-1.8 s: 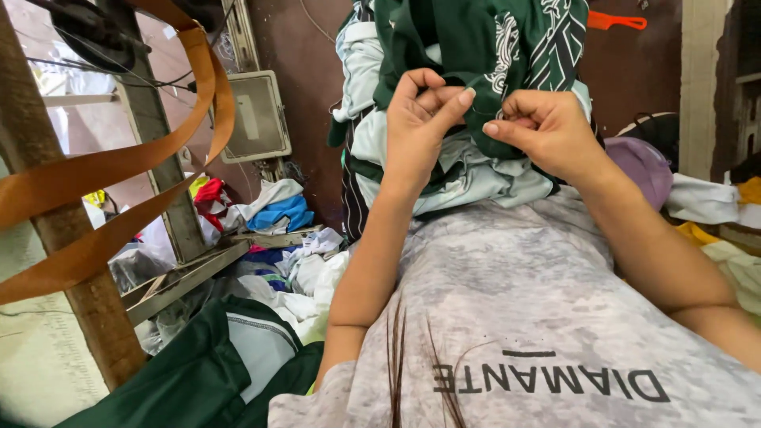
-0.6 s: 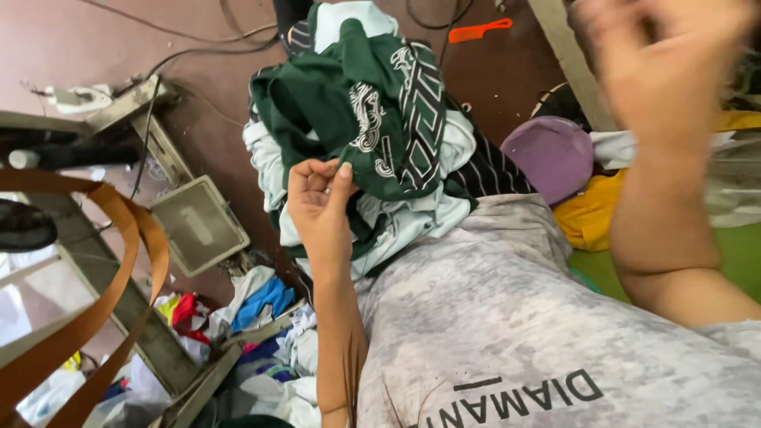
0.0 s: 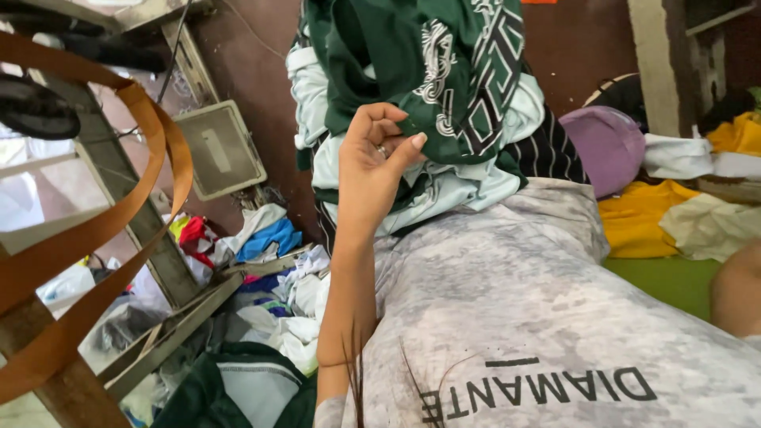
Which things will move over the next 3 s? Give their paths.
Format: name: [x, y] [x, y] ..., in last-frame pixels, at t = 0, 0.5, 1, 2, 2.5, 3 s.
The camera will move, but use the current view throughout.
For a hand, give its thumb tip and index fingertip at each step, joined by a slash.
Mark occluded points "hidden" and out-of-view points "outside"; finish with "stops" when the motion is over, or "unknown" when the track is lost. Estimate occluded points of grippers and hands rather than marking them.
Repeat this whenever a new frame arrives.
dark green patterned jersey: [416, 69] [411, 81] [415, 86] [415, 52] [424, 45] [418, 63]
yellow-handled scissors: hidden [539, 152] [530, 138] hidden hidden hidden
left hand: [419, 138]/[400, 116] [415, 131]/[402, 119] [425, 134]/[416, 122] [415, 134]/[399, 120] [419, 131]/[407, 123] [414, 128]/[416, 134]

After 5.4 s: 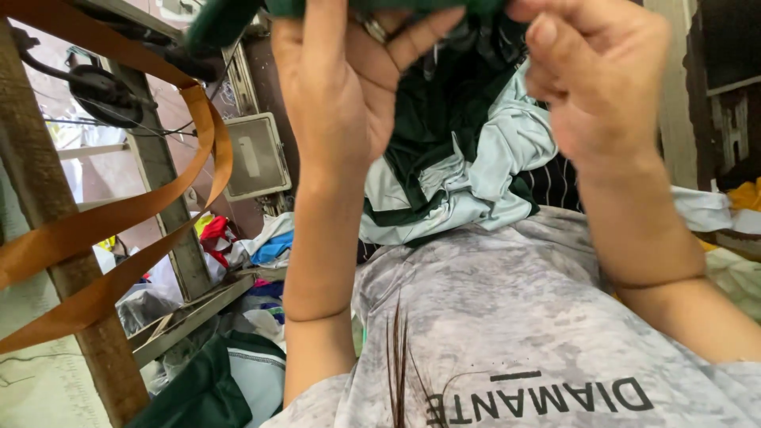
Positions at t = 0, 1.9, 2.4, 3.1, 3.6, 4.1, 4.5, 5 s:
dark green patterned jersey: [446, 65] [456, 75] [463, 94] [470, 109] [460, 120] [461, 112] [451, 119] [455, 119]
yellow-handled scissors: hidden hidden hidden [567, 142] [568, 133] [562, 137] [536, 126] [533, 116]

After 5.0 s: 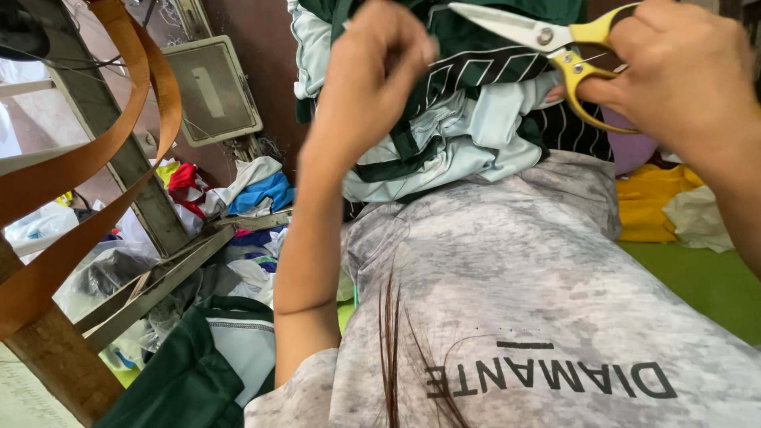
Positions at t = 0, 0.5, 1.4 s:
yellow-handled scissors: [547, 37] [542, 64] [532, 58]
left hand: [423, 45]/[417, 58] [430, 58]/[412, 49] [434, 27]/[421, 36]
right hand: [581, 81]/[632, 54] [582, 102]/[619, 81] [574, 92]/[615, 65]

